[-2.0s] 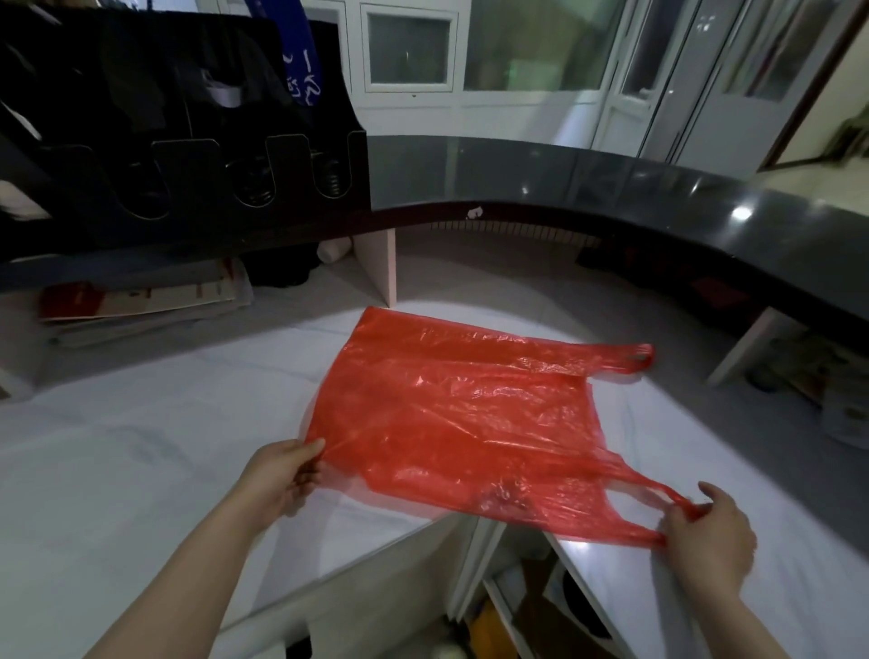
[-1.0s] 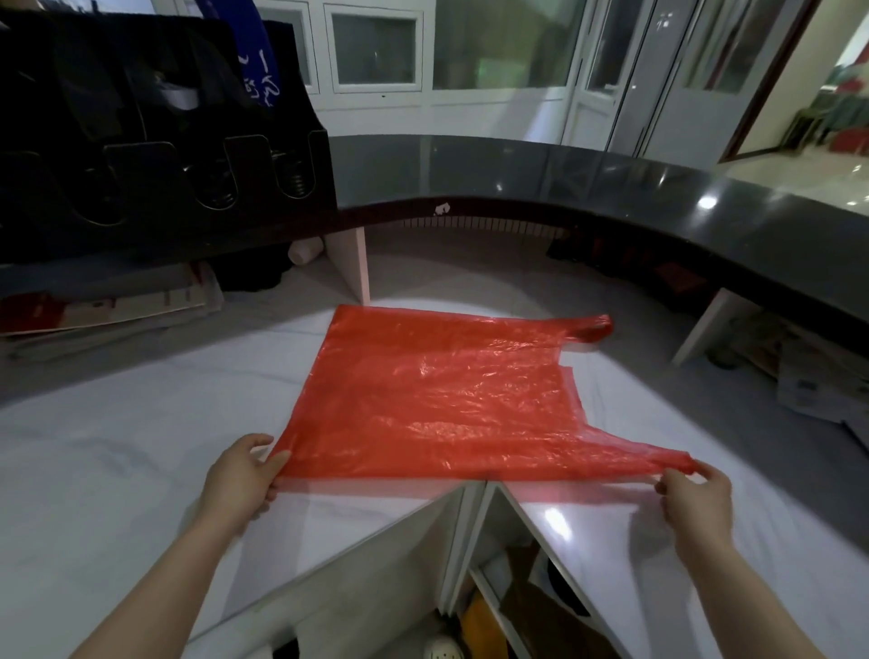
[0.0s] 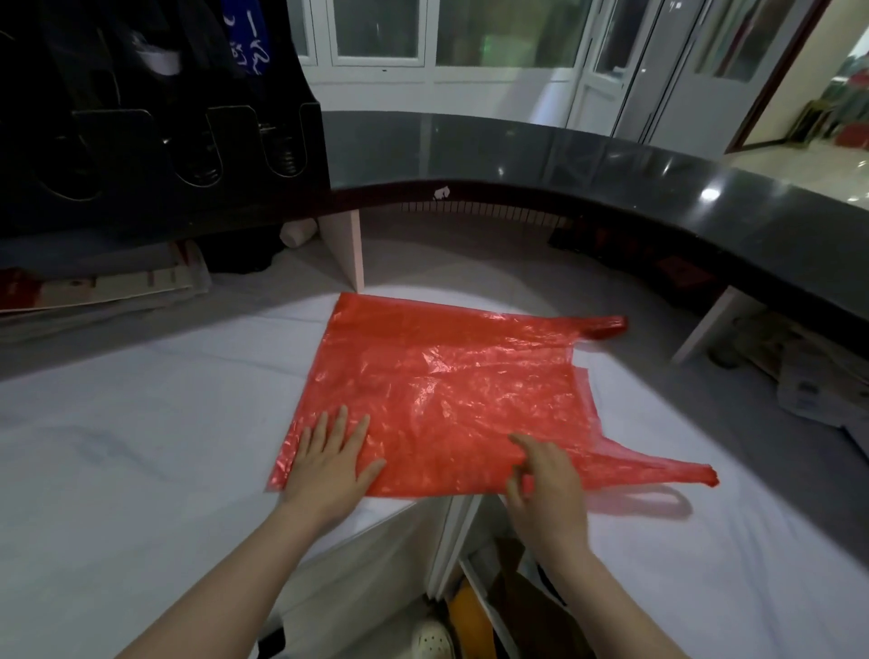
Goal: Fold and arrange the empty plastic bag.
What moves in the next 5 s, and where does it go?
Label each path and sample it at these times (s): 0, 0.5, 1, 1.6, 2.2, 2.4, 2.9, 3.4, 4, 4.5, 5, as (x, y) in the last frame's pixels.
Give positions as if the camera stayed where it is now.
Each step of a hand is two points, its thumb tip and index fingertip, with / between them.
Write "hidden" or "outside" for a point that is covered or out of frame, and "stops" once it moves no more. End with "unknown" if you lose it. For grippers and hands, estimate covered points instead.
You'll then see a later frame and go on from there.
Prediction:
red plastic bag: (448, 401) (440, 401) (427, 413) (443, 411) (428, 402) (423, 396) (416, 379) (432, 378) stops
left hand: (381, 455)/(360, 406) (374, 461)/(351, 412) (365, 487)/(337, 426) (310, 531)/(329, 498) (248, 397)/(261, 391) (240, 393)/(255, 394) (251, 398)/(267, 413) (288, 412)/(271, 400) (289, 415)/(284, 406) (347, 373)/(322, 351) (348, 373)/(318, 350)
right hand: (508, 471)/(509, 427) (533, 461)/(551, 421) (490, 519)/(482, 466) (568, 464)/(550, 463) (520, 464)/(533, 454) (515, 430)/(535, 405) (516, 386)/(519, 382) (525, 378)/(530, 368) (536, 372)/(539, 365) (538, 376)/(537, 369) (572, 350)/(566, 359)

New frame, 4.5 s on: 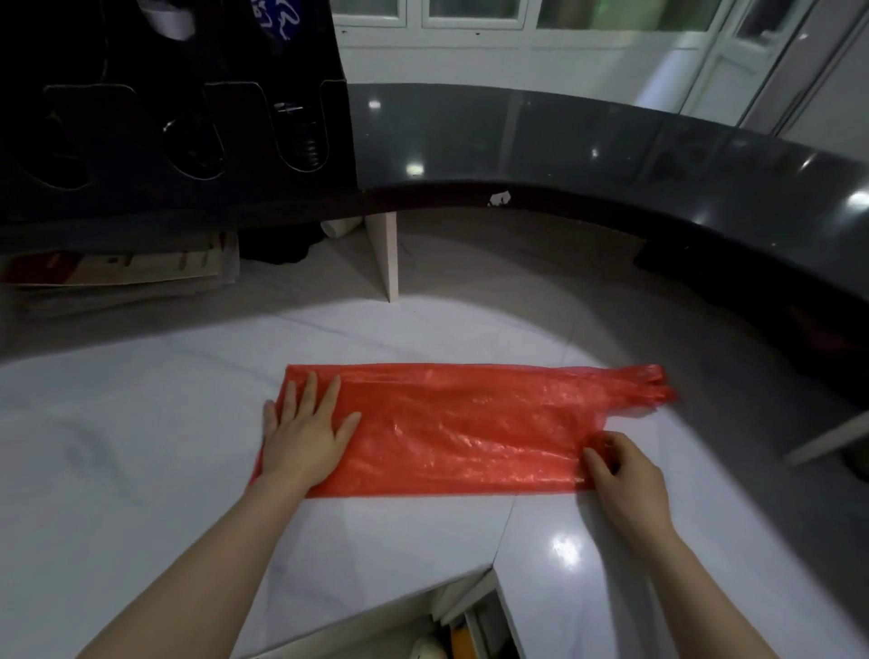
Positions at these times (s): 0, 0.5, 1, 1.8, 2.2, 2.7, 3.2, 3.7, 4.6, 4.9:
red plastic bag: (445, 428) (451, 426) (449, 423) (445, 426) (449, 422) (476, 424) (467, 416) (531, 409) (446, 420) (439, 420)
left hand: (354, 407)/(333, 372) (355, 407)/(330, 370) (355, 406)/(330, 370) (356, 407)/(331, 370) (360, 407)/(332, 371) (386, 413)/(356, 379) (353, 385)/(337, 371) (348, 480)/(358, 444) (364, 550)/(373, 467) (354, 552)/(374, 511)
right hand: (588, 451)/(588, 439) (641, 425)/(630, 435) (576, 380)/(583, 381) (526, 387)/(557, 368) (543, 377)/(580, 351) (507, 414)/(521, 380) (526, 413)/(543, 391) (460, 473)/(505, 449) (472, 582)/(465, 537) (485, 573)/(469, 551)

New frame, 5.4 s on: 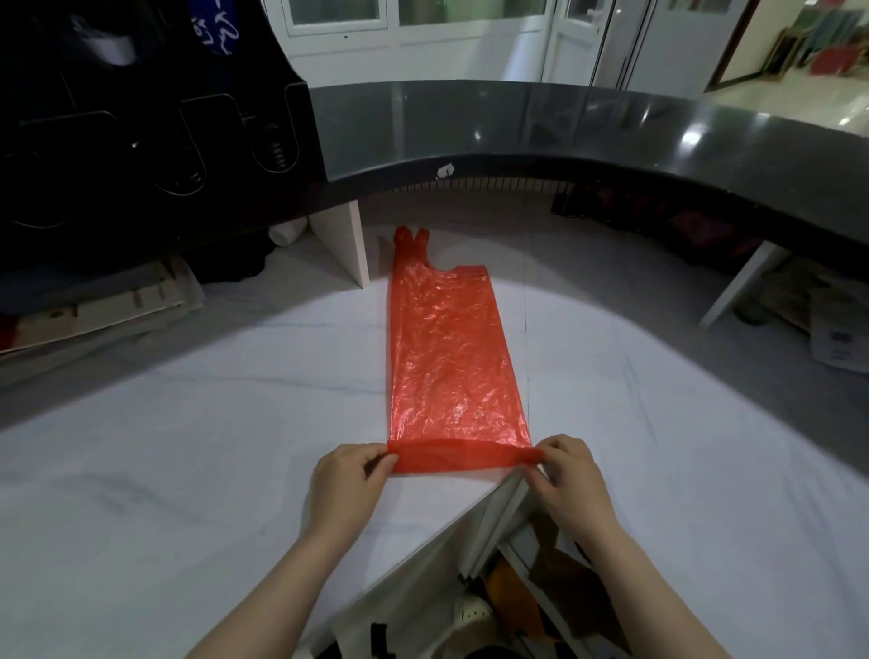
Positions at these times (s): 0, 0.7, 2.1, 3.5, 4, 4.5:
red plastic bag: (451, 364) (438, 376) (431, 375) (432, 358) (430, 356) (438, 362)
left hand: (393, 454)/(396, 452) (384, 445)/(377, 466) (439, 493)/(425, 427) (432, 442)/(436, 396) (447, 455)/(434, 400) (414, 470)/(409, 425)
right hand: (517, 467)/(518, 462) (520, 446)/(524, 464) (493, 485)/(490, 422) (497, 403)/(510, 389) (458, 454)/(456, 399) (485, 425)/(476, 416)

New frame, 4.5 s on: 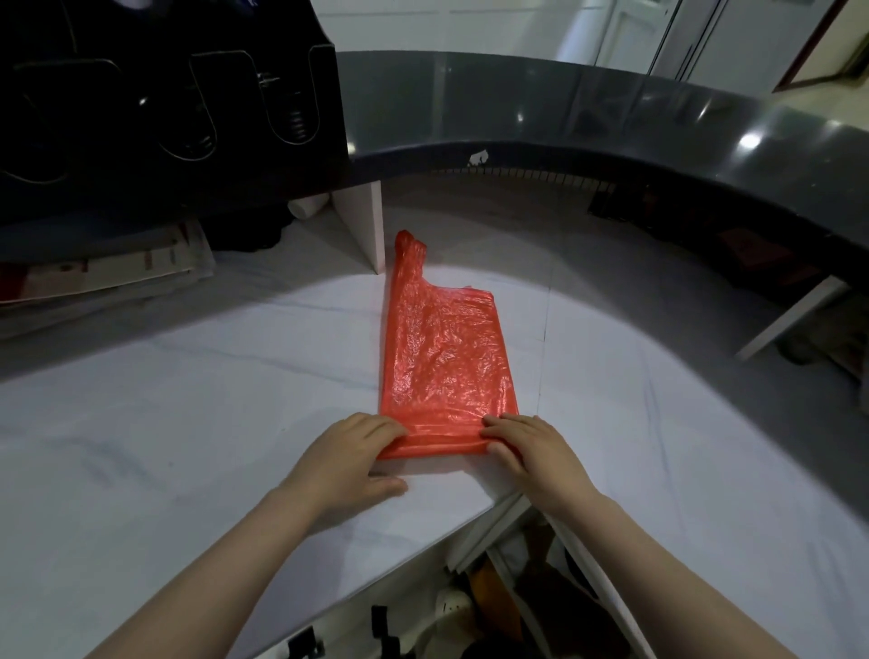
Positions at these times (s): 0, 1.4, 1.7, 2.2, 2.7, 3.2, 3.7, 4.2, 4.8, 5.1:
red plastic bag: (445, 367) (468, 369) (469, 369) (468, 397) (455, 400) (442, 400) (435, 399) (429, 399) (430, 407) (428, 399)
left hand: (406, 479)/(407, 429) (448, 433)/(456, 387) (464, 458)/(464, 402) (450, 493)/(445, 418) (408, 451)/(408, 436) (394, 446)/(396, 407) (381, 458)/(417, 419) (429, 475)/(411, 406) (393, 474)/(401, 419) (382, 429)/(385, 417)
right hand: (488, 440)/(479, 428) (525, 424)/(525, 402) (470, 464)/(474, 402) (495, 519)/(498, 439) (525, 444)/(525, 434) (516, 428)/(527, 417) (500, 429)/(514, 390) (440, 479)/(444, 415) (493, 448)/(475, 422) (497, 422)/(495, 422)

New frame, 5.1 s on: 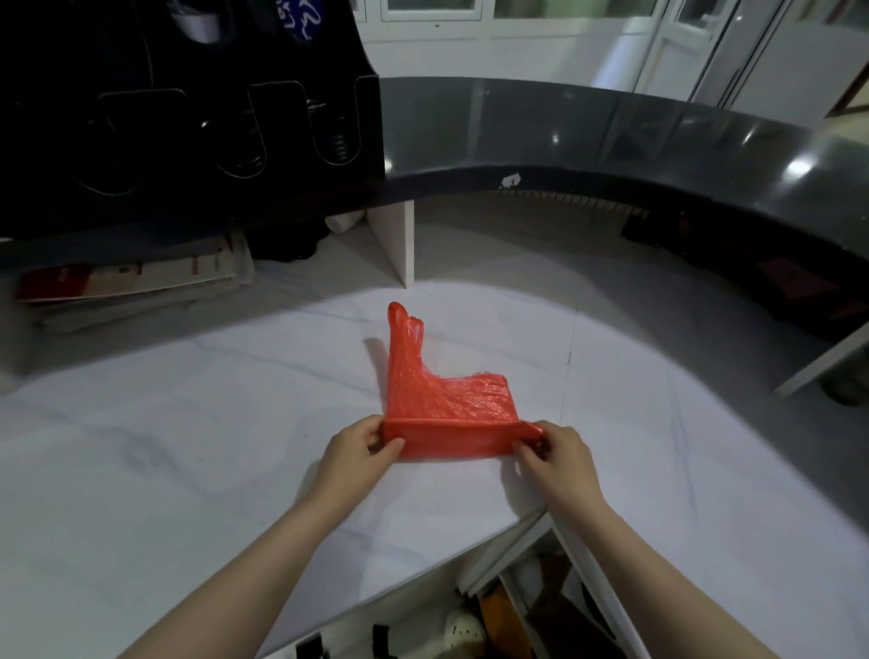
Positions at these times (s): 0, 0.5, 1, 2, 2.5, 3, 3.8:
red plastic bag: (448, 414) (454, 412) (451, 413) (464, 414) (457, 419) (470, 409) (466, 380)
left hand: (401, 441)/(405, 429) (414, 434)/(414, 386) (442, 465)/(440, 408) (399, 431)/(406, 388) (441, 455)/(420, 395) (408, 424)/(414, 420) (401, 413)/(428, 380)
right hand: (516, 442)/(514, 442) (509, 421)/(527, 398) (479, 452)/(483, 406) (517, 418)/(520, 386) (470, 454)/(471, 398) (512, 406)/(512, 399) (492, 354)/(500, 358)

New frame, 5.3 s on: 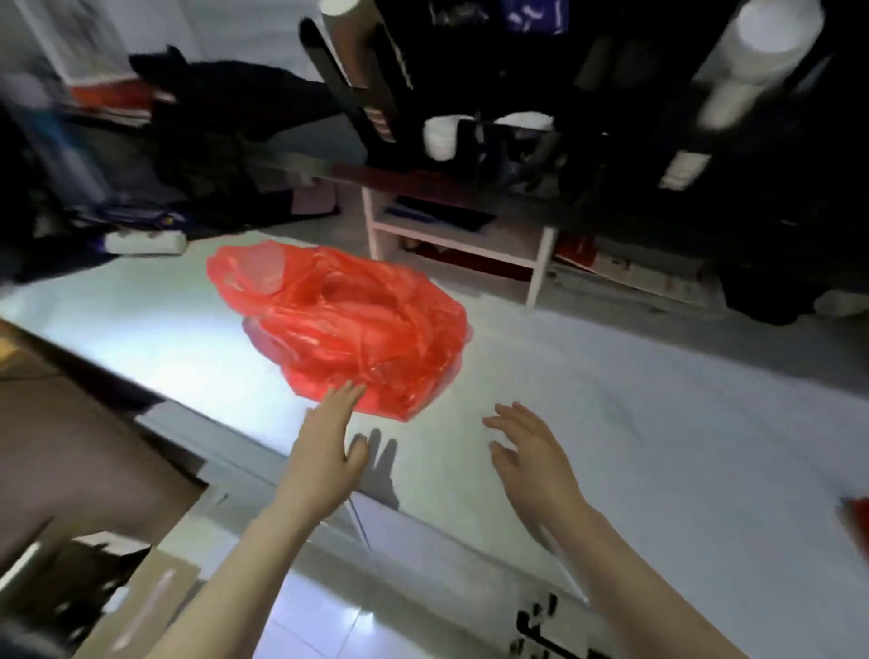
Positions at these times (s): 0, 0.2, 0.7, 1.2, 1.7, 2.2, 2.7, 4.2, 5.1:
red plastic bag: (350, 326) (350, 326) (330, 297) (282, 253) (317, 316) (517, 396) (718, 459) (737, 431) (762, 460)
left hand: (360, 436)/(363, 381) (282, 408)/(284, 364) (254, 353)/(255, 306) (257, 344)/(261, 334) (275, 404)/(280, 422) (339, 401)/(356, 392) (485, 437)/(486, 429) (493, 447)/(512, 433) (559, 482)/(561, 491)
right hand: (494, 442)/(481, 417) (412, 420)/(419, 382) (344, 352)/(357, 324) (300, 294)/(312, 292) (374, 381)/(360, 375) (799, 528)/(737, 530) outside outside (789, 515)/(789, 480)

